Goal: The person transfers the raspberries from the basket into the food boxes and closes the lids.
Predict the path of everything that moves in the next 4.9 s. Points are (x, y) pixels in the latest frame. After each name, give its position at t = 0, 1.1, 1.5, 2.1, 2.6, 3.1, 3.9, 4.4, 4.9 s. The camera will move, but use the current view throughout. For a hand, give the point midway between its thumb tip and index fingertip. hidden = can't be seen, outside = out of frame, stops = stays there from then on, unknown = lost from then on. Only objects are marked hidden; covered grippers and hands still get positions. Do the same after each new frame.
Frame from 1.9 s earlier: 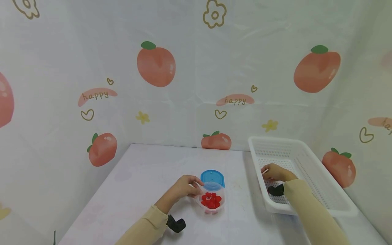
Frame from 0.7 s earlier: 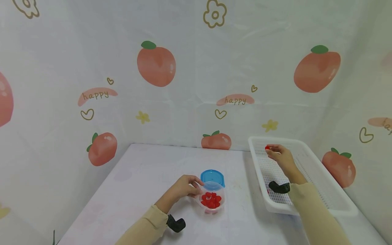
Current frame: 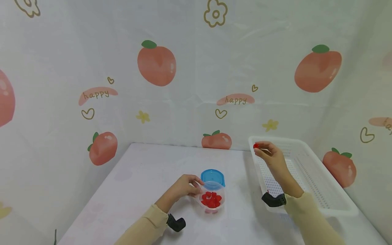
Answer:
red raspberry: (256, 146) (218, 182) (216, 188) hidden hidden hidden hidden hidden hidden
right hand: (253, 149) (216, 185) (214, 191) (213, 192) (214, 193) (218, 188) (254, 154) (264, 152) (262, 163)

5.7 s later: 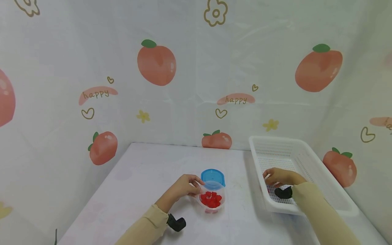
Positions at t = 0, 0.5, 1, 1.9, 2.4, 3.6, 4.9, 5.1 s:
red raspberry: hidden hidden hidden (266, 161) (271, 148) (235, 162) (215, 194) (214, 195)
right hand: (264, 184) (265, 189) (266, 189) (265, 163) (271, 150) (234, 164) (212, 196) (211, 197)

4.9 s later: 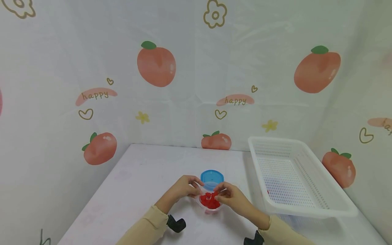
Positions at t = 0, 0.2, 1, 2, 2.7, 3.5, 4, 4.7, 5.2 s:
red raspberry: (268, 192) (268, 192) (268, 192) (268, 192) (268, 192) hidden hidden (264, 170) (266, 151)
right hand: (213, 196) (212, 197) (213, 195) (261, 152) (263, 170) (268, 194) (269, 196) (264, 173) (265, 152)

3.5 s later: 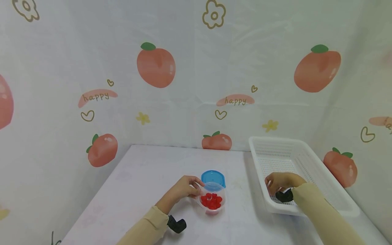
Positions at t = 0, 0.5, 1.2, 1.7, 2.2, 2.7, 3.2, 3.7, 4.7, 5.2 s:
red raspberry: hidden hidden (264, 170) (266, 151) (249, 151) (230, 166) (219, 182) (216, 186) hidden hidden
right hand: (269, 194) (269, 196) (264, 173) (265, 152) (247, 153) (229, 168) (216, 184) (213, 189) (212, 189) (216, 178)

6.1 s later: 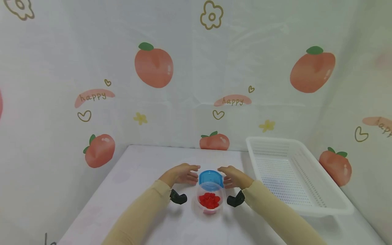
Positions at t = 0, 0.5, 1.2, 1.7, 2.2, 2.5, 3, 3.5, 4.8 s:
round blue lid: (211, 180) (211, 180) (210, 176) (209, 166) (211, 160) (211, 160) (208, 165) (209, 178) (210, 194)
left hand: (197, 171) (198, 171) (198, 170) (198, 162) (199, 158) (199, 159) (196, 162) (197, 175) (198, 192)
right hand: (220, 172) (221, 173) (219, 173) (219, 164) (222, 159) (220, 162) (220, 165) (220, 177) (219, 193)

